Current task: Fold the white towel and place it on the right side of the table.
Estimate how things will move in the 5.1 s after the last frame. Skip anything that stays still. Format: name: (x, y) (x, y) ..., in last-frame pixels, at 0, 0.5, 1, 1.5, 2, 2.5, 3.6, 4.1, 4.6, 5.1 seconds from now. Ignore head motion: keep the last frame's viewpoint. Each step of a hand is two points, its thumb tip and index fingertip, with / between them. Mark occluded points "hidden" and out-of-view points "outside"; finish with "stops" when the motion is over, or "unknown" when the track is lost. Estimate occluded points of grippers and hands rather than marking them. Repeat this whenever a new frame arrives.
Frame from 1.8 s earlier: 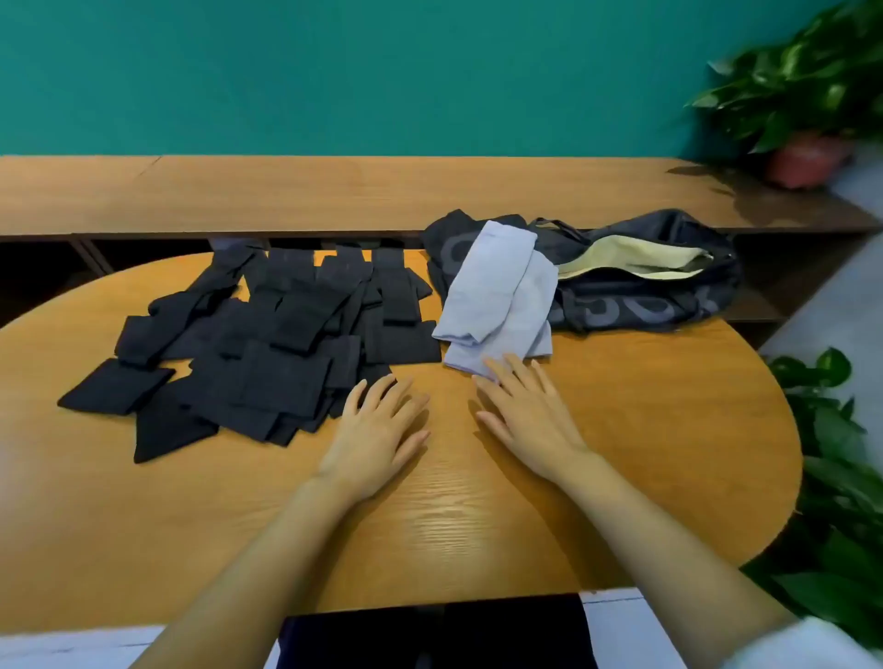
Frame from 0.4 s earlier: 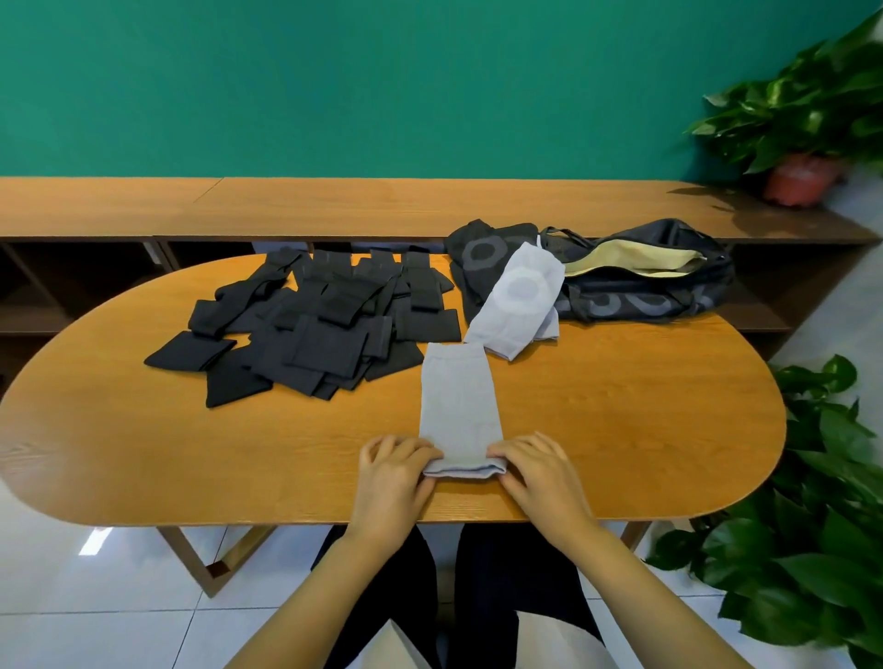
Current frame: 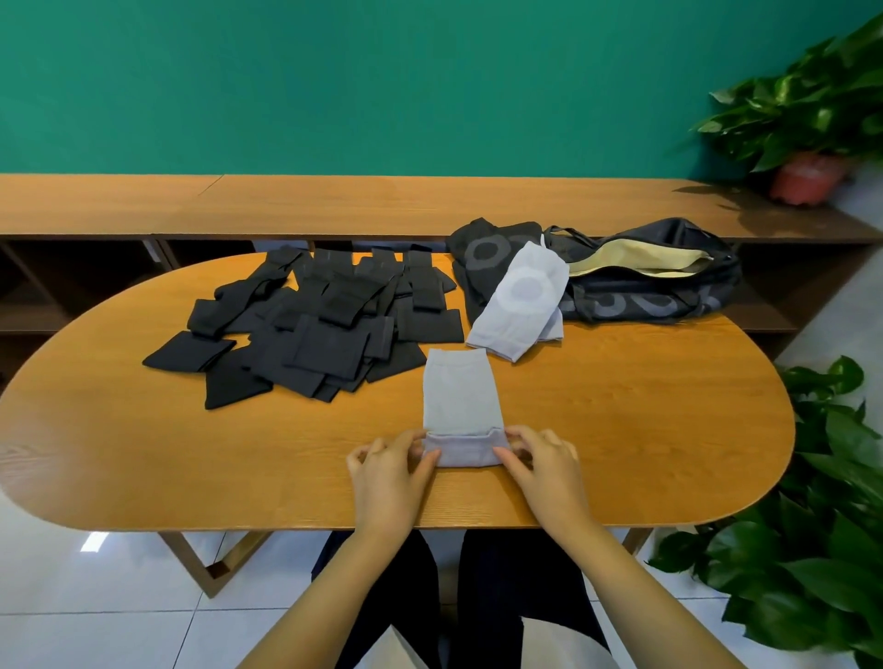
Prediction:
white towel-like sleeve: (462, 411) (460, 410) (459, 406) (461, 409) (466, 416) (463, 426) (463, 420) (457, 419) (456, 428) (455, 419)
left hand: (434, 441)/(423, 422) (440, 445)/(444, 437) (444, 454)/(445, 434) (440, 450)/(440, 438) (447, 440)/(433, 409) (443, 446)/(434, 424) (459, 456)/(440, 422) (432, 426)/(417, 410) (425, 409)/(410, 398) (448, 447)/(444, 407)
right hand: (494, 444)/(497, 431) (489, 449)/(487, 441) (478, 465)/(476, 437) (485, 449)/(482, 434) (493, 432)/(500, 407) (489, 446)/(489, 426) (488, 447)/(493, 415) (488, 430)/(497, 400) (484, 405)/(504, 387) (455, 456)/(455, 406)

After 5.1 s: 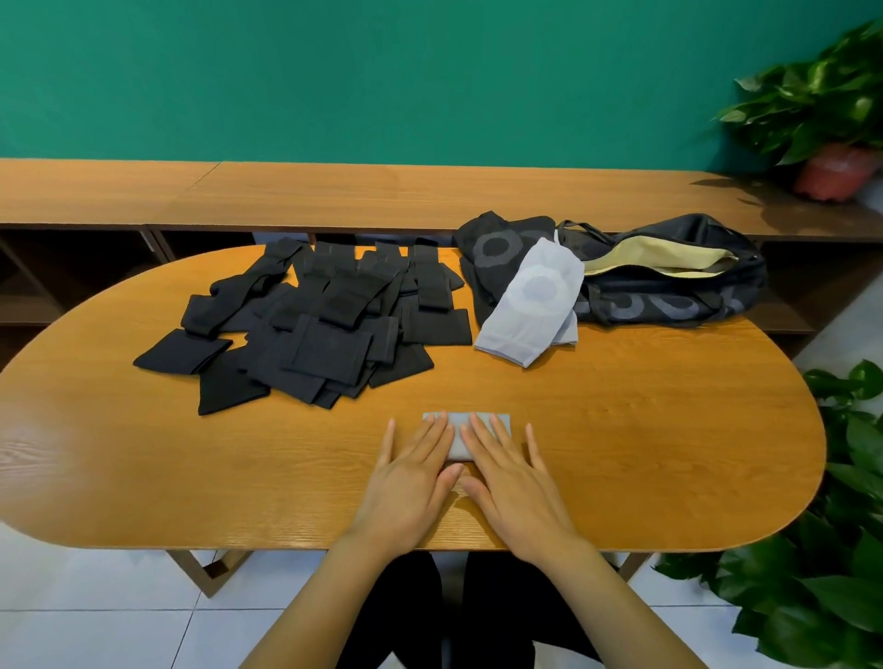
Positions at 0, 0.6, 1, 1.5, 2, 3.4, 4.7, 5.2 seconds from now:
white towel-like sleeve: (465, 435) (504, 403) (640, 363) (645, 332) stops
white sleeve with ring pattern: (533, 301) (533, 301) (533, 301) (533, 301) (532, 296) (525, 406) (521, 412) (521, 413)
left hand: (457, 463)/(452, 417) (461, 383)/(459, 363) (485, 372)/(466, 349) (480, 372)/(462, 349) (479, 371)/(460, 347) (495, 443)/(485, 457) (521, 473)/(508, 425) (516, 459)/(502, 423)
right hand: (465, 475)/(463, 417) (488, 425)/(489, 389) (612, 371)/(625, 359) (610, 339)/(624, 327) (520, 370)/(517, 346) (552, 448)/(546, 447) (547, 446)/(538, 433) (550, 456)/(549, 430)

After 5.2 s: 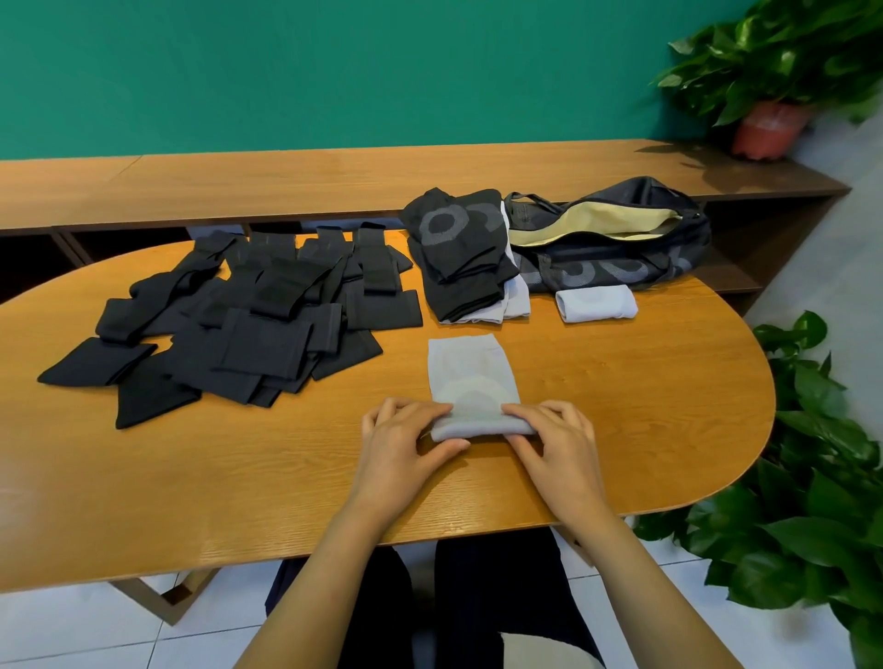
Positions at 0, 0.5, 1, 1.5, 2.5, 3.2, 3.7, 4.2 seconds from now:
white sleeve with ring pattern: (475, 390) (476, 405) (473, 408) (463, 403) (465, 414) (451, 422) (492, 381) (566, 358)
left hand: (468, 438)/(454, 403) (453, 421)/(439, 376) (447, 425)/(440, 395) (477, 453)/(460, 404) (438, 418)/(415, 380) (440, 449)/(435, 396) (436, 406)/(418, 356) (422, 381)/(410, 352)
right hand: (507, 432)/(504, 405) (507, 418)/(520, 387) (502, 419)/(507, 391) (491, 430)/(474, 403) (493, 409)/(504, 383) (456, 460)/(458, 400) (477, 406)/(505, 397) (556, 376)/(570, 377)

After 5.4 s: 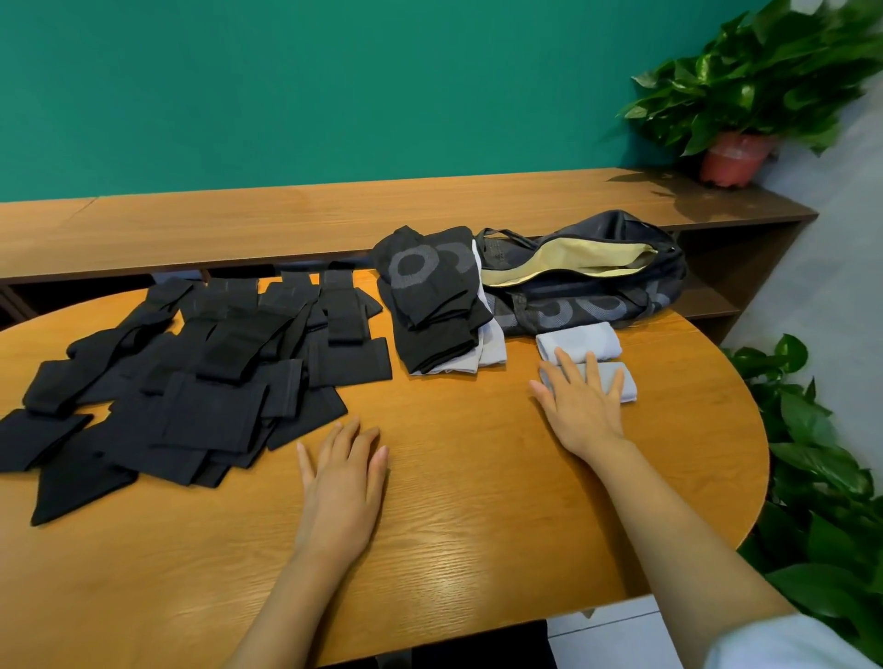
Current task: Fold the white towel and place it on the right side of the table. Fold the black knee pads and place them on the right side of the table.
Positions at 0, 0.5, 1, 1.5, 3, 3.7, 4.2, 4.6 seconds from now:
white towel-like sleeve: (578, 342) (618, 337) stops
white sleeve with ring pattern: (593, 382) (633, 371) stops
black knee pad with gray ring: (422, 274) (422, 274) (422, 274) (420, 276) (404, 394) (411, 418) stops
left hand: (380, 448)/(376, 424) (380, 447)/(376, 423) (375, 441)/(376, 424) (374, 440)/(376, 423) (375, 450)/(380, 445) (377, 465)/(386, 458) (409, 480)/(400, 440) (382, 458)/(391, 437)
right hand: (535, 379)/(542, 358) (580, 368)/(578, 341) (431, 342)/(429, 324) (413, 339)/(420, 328) (440, 458)/(445, 433) (457, 453)/(457, 435) (458, 448)/(444, 429) (423, 473)/(435, 428)

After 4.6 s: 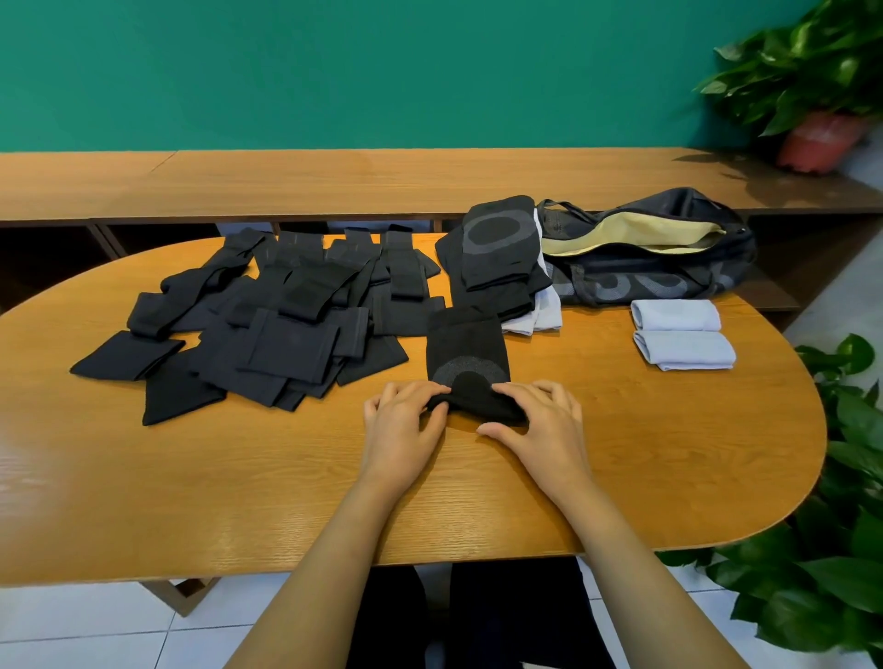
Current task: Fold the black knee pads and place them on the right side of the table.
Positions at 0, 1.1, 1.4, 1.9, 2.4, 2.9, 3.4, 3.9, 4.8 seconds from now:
black knee pad with gray ring: (469, 366) (465, 398) (461, 394) (465, 391) (467, 391) (473, 412) (469, 412) (534, 370) (605, 322)
left hand: (444, 401)/(451, 384) (435, 417)/(442, 404) (446, 413)/(445, 399) (435, 418)/(439, 386) (431, 407)/(427, 390) (434, 410)/(429, 391) (455, 428)/(457, 390) (459, 370)/(452, 342) (443, 372)/(433, 355)
right hand: (481, 418)/(494, 380) (494, 408)/(501, 385) (490, 407)/(481, 392) (473, 418)/(489, 373) (502, 403)/(501, 381) (500, 400)/(521, 373) (470, 427)/(474, 383) (522, 404)/(522, 370) (581, 341)/(595, 316)

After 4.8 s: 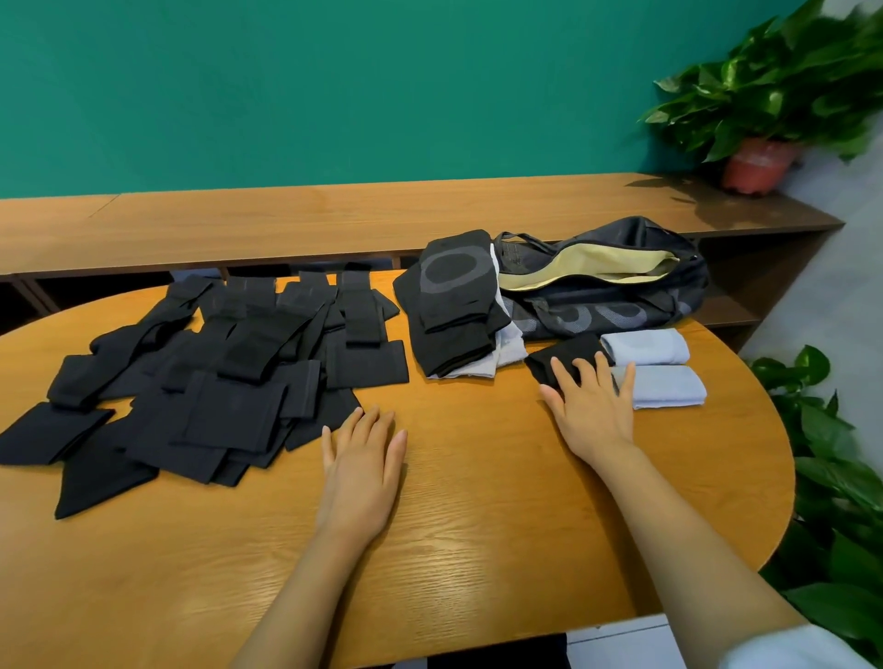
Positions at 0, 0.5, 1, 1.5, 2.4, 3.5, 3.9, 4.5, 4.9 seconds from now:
white sleeve with ring pattern: (662, 386) (662, 386) (679, 381) stops
black knee pad with gray ring: (567, 359) (576, 357) (577, 355) (588, 350) stops
wider black knee pad with gray ring: (457, 279) (457, 279) (457, 279) (457, 279) (456, 278) (437, 424) (441, 446) stops
left hand: (397, 433)/(390, 408) (399, 432)/(391, 410) (397, 431)/(392, 412) (399, 427)/(392, 414) (393, 426)/(394, 414) (395, 498)/(393, 484) (388, 492)/(388, 492) (432, 525)/(421, 467) (407, 499)/(411, 468)
right hand: (544, 382)/(557, 353) (546, 384)/(563, 363) (607, 391)/(640, 377) (543, 383)/(557, 354) (456, 337)/(469, 315) (476, 485)/(481, 466) (484, 479)/(493, 465) (472, 482)/(467, 465) (447, 514)/(460, 461)

